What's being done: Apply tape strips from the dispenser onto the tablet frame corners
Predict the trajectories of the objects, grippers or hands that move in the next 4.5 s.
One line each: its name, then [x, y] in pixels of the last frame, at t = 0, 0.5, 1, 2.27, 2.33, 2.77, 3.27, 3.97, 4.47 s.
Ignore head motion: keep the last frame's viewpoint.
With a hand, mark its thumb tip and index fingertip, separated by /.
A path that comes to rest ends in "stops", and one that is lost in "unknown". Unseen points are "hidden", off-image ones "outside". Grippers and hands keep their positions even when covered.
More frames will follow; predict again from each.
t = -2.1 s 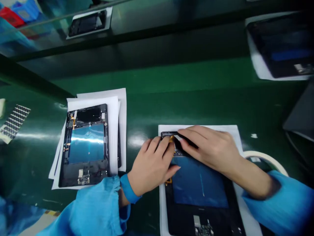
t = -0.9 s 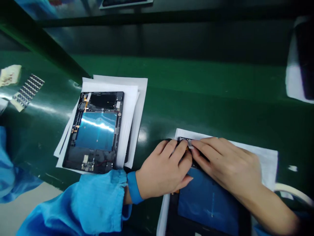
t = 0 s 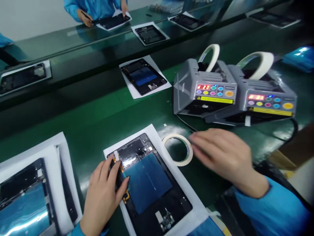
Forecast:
black tablet frame on white sheet: [147, 184] [149, 183] [148, 186] [153, 185] [152, 185] [153, 189] [155, 190] [148, 185] [147, 184]
small white tape strip: hidden [202, 105] [203, 107] [156, 157] [155, 158] [157, 161] [154, 156] [151, 149] [150, 148]
left hand: [125, 175]/[120, 162] [123, 173]/[119, 160] [122, 173]/[120, 161] [152, 152]/[150, 156] [151, 152]/[151, 156] [151, 154]/[151, 157] [151, 156]/[152, 159] [149, 153]/[149, 158] [149, 152]/[149, 158]
right hand: [191, 147]/[186, 141] [203, 121]/[204, 106] [205, 113]/[205, 108] [158, 156]/[152, 149] [158, 156]/[152, 148] [162, 161]/[153, 152] unknown

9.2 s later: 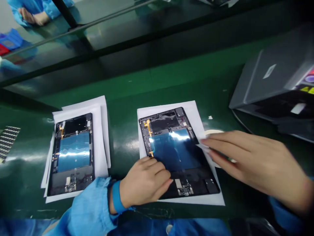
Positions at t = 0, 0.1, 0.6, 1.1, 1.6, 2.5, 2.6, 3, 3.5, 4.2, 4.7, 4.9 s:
black tablet frame on white sheet: [177, 152] [177, 154] [170, 154] [168, 152] [169, 157] [172, 151] [173, 150] [169, 155] [170, 159] [170, 161] [169, 157] [169, 158]
small white tape strip: [202, 146] [172, 135] [150, 122] stops
small white tape strip: [298, 108] [298, 108] [298, 108] [298, 108] [298, 108] [298, 108] [301, 101] [303, 110] [185, 133] [186, 138] stops
left hand: [171, 179]/[167, 178] [163, 160]/[159, 158] [158, 145]/[149, 127] [157, 144]/[150, 127] [154, 142]/[149, 130] [151, 133]/[148, 121] [151, 133]/[148, 120] [145, 133]/[147, 120] [172, 141]/[167, 137] [181, 133]/[177, 136] [183, 134]/[181, 137] [185, 134]/[182, 139]
right hand: [209, 152]/[202, 146] [176, 135]/[170, 131] [152, 121]/[150, 118] [151, 122]/[149, 119] [149, 125]/[152, 125] [298, 121]/[300, 103] [296, 115]/[298, 103] [308, 116]/[291, 113] [187, 136]/[184, 132] [190, 138]/[186, 131] stops

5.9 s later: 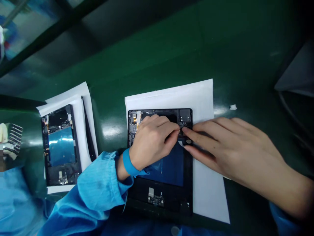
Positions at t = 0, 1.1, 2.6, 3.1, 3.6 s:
black tablet frame on white sheet: [160, 161] [153, 160] [152, 172] [156, 177] [158, 172]
small white tape strip: [181, 144] [186, 126] [183, 131] [181, 128] [179, 126]
left hand: [178, 129]/[177, 133] [178, 129]/[176, 134] [180, 132]/[176, 136] [175, 132]/[173, 133] [107, 176]/[115, 153]
right hand: [187, 144]/[185, 130] [193, 131]/[195, 126] [188, 134]/[187, 133] [184, 143]/[179, 128] [186, 144]/[178, 132]

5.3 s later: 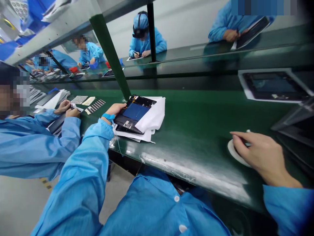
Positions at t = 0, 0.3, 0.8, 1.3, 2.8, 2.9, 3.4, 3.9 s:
black tablet frame on white sheet: [136, 113] [122, 88] [128, 115] [131, 105] stops
black tablet frame on white sheet: [275, 86] [275, 86] [275, 86] [275, 86] [220, 100] [214, 106] [206, 129] [201, 134]
left hand: [132, 98]/[130, 99] [103, 77]/[110, 82] [125, 104]/[122, 109] [198, 103]/[194, 96] [200, 120]/[200, 124] [197, 128]/[197, 132] [192, 151]/[194, 155] [191, 162]/[190, 164]
right hand: [234, 136]/[231, 135] [235, 138]/[233, 137] [233, 139]/[230, 138] [229, 134]/[224, 132] [233, 131]/[239, 125] [238, 132]/[245, 126] [264, 140]/[281, 134] outside

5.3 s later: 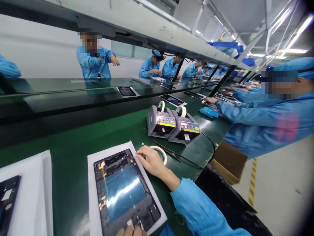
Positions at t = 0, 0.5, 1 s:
small white tape strip: [136, 155] [137, 157] [136, 174]
right hand: [135, 158]/[136, 155] [138, 160]/[135, 159] [139, 172]/[137, 170]

